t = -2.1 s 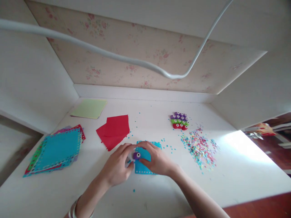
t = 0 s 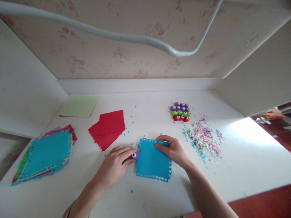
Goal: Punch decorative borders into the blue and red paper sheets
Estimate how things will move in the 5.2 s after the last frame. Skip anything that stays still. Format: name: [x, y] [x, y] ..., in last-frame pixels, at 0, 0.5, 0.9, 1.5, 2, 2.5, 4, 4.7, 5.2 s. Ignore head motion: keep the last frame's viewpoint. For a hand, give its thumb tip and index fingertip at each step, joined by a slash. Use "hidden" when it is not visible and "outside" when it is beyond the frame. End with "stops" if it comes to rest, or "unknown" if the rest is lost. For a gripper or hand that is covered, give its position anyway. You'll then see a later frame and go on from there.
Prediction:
purple craft punch: [135, 156] [135, 157] [136, 157] [136, 157] [136, 155] [137, 153] [158, 129] [172, 104] [174, 105]
left hand: [134, 159]/[138, 151] [134, 160]/[138, 153] [135, 161]/[137, 152] [136, 159]/[137, 152] [136, 155]/[138, 150] [141, 151]/[141, 156] [123, 181]/[122, 168] [120, 178]/[125, 172] [121, 181]/[127, 174]
right hand: [157, 144]/[156, 141] [157, 144]/[155, 142] [155, 152]/[152, 144] [152, 159]/[147, 153] [151, 160]/[148, 153] [151, 163]/[148, 155] [154, 136]/[153, 134] [172, 101]/[174, 100] [171, 128]/[181, 139]

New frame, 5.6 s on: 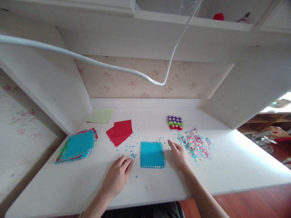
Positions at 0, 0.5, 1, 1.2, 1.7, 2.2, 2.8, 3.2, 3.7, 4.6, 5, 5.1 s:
right hand: [169, 140]/[176, 150] [169, 143]/[174, 151] [166, 143]/[172, 151] [166, 143]/[171, 152] [165, 142]/[171, 151] stops

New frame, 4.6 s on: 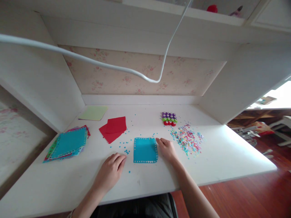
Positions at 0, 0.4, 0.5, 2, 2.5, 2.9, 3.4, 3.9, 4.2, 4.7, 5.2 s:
purple craft punch: [164, 113] [164, 113] [164, 113] [160, 111] [141, 107] [136, 103] stops
bunch of purple, green and red craft punches: [169, 119] [169, 119] [169, 119] [164, 117] [145, 111] [141, 108] stops
red craft punch: [174, 124] [174, 124] [174, 124] [167, 121] [148, 114] [144, 111] stops
red craft punch: [170, 124] [170, 124] [170, 124] [165, 121] [145, 114] [141, 111] stops
left hand: [124, 161]/[127, 159] [124, 161]/[127, 159] [124, 161]/[127, 159] [166, 123]/[160, 113] [145, 115]/[141, 108] [141, 113]/[137, 107] [127, 120]/[122, 126] [126, 139]/[117, 145] stops

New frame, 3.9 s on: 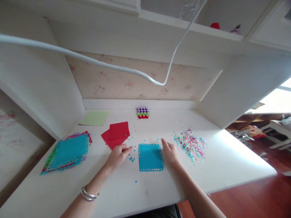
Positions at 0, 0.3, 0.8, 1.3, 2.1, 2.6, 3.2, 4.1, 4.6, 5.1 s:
blue paper sheet with punched border: [151, 157] [151, 157] [151, 157] [151, 157] [151, 157] [148, 158] [139, 170] [142, 142] stops
red craft punch: [147, 117] [147, 117] [147, 117] [147, 117] [147, 117] [147, 117] [149, 119] [156, 132] [156, 134] [154, 136]
left hand: [132, 146]/[122, 153] [133, 147]/[123, 153] [133, 147]/[124, 153] [133, 148]/[124, 153] [133, 148]/[126, 154] [135, 159]/[141, 149] [135, 157]/[139, 147] [139, 137]/[136, 135] [137, 137]/[136, 135] [137, 138]/[136, 139]
right hand: [163, 140]/[167, 150] [160, 140]/[166, 149] [160, 140]/[164, 149] [158, 141]/[164, 150] [156, 147]/[155, 145] [147, 132]/[143, 129] [148, 121]/[146, 119] [158, 130]/[157, 126] [157, 131]/[154, 134] [156, 133]/[152, 135]

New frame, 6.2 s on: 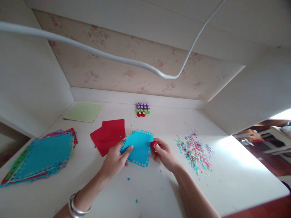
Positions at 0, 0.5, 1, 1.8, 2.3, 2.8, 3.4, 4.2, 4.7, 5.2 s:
red craft punch: [154, 145] [151, 146] [151, 145] [150, 144] [150, 144] [151, 146] [152, 144] [178, 137] [173, 133] [170, 132]
right hand: [155, 144]/[150, 143] [151, 144]/[149, 146] [153, 141]/[149, 147] [152, 141]/[150, 147] [151, 141]/[150, 148] [151, 143]/[152, 149] [152, 141]/[150, 147] [178, 134]/[176, 133] [175, 132]/[174, 133] [170, 127]/[168, 127]

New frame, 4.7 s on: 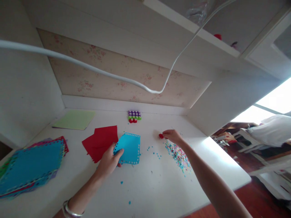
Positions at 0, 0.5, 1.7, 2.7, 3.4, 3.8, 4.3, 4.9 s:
blue paper sheet with punched border: [128, 148] [129, 149] [128, 146] [129, 148] [130, 148] [130, 148] [131, 151] [132, 153]
red craft punch: [135, 121] [135, 121] [145, 141] [144, 143] [144, 142] [144, 143] [143, 145] [144, 148]
left hand: [124, 148]/[123, 146] [124, 148]/[124, 145] [125, 148]/[124, 145] [127, 149]/[126, 147] [127, 149]/[126, 147] [127, 149]/[125, 147] [128, 152]/[127, 149] [129, 153]/[127, 147]
right hand: [163, 135]/[162, 136] [159, 131]/[158, 131] [148, 141]/[145, 137] [147, 142]/[144, 140] [148, 142]/[144, 140] [148, 142]/[144, 140] [145, 145]/[143, 141] [144, 147]/[143, 146]

